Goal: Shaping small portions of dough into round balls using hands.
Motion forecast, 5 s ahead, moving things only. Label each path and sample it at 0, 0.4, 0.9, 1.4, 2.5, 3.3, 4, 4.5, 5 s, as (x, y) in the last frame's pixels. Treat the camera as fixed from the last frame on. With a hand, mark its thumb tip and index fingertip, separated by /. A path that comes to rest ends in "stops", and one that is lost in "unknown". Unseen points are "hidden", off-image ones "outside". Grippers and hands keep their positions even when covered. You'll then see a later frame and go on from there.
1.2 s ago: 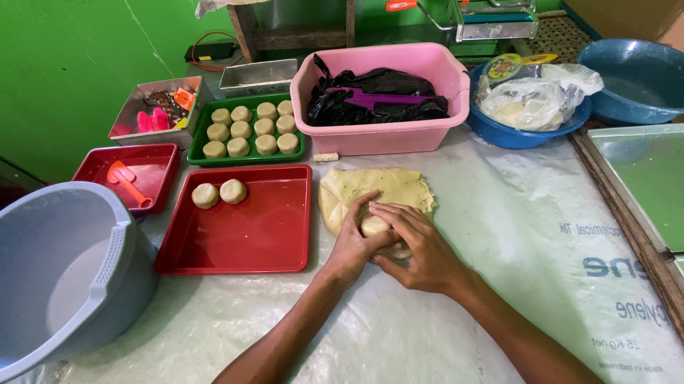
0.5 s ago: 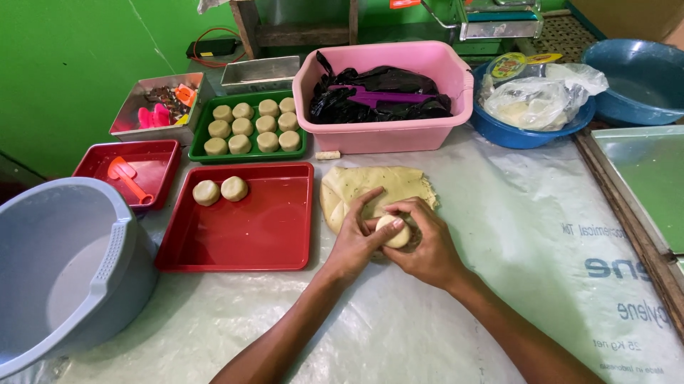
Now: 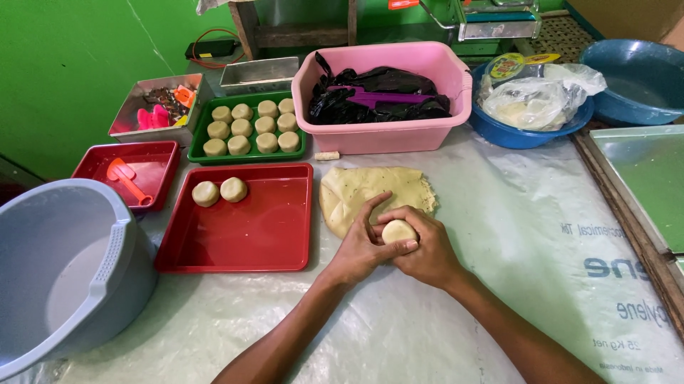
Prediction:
small pale dough ball: (399, 234) (402, 239) (403, 239) (402, 237) (382, 229) (380, 234) (379, 232) (379, 232) (379, 238)
left hand: (411, 244)/(390, 193) (407, 237)/(388, 195) (408, 237)/(392, 198) (416, 248)/(397, 200) (403, 241)/(397, 204) (400, 246)/(391, 202) (398, 245)/(387, 200) (399, 244)/(386, 199) (380, 220)/(374, 188)
right hand: (382, 246)/(385, 220) (381, 248)/(386, 229) (383, 245)/(389, 227) (386, 241)/(392, 227) (395, 245)/(380, 214) (390, 246)/(372, 222) (391, 244)/(373, 220) (392, 246)/(373, 222) (370, 261)/(370, 218)

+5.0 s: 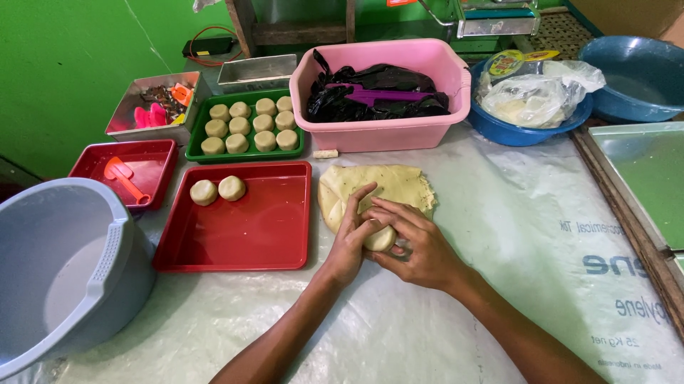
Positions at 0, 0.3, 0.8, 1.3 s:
small pale dough ball: (378, 236) (391, 226) (404, 236) (408, 238)
left hand: (380, 218)/(374, 185) (393, 221)/(379, 187) (416, 248)/(392, 192) (406, 232)/(389, 192)
right hand: (370, 259)/(369, 216) (379, 241)/(392, 208) (385, 243)/(389, 225) (382, 241)/(392, 224)

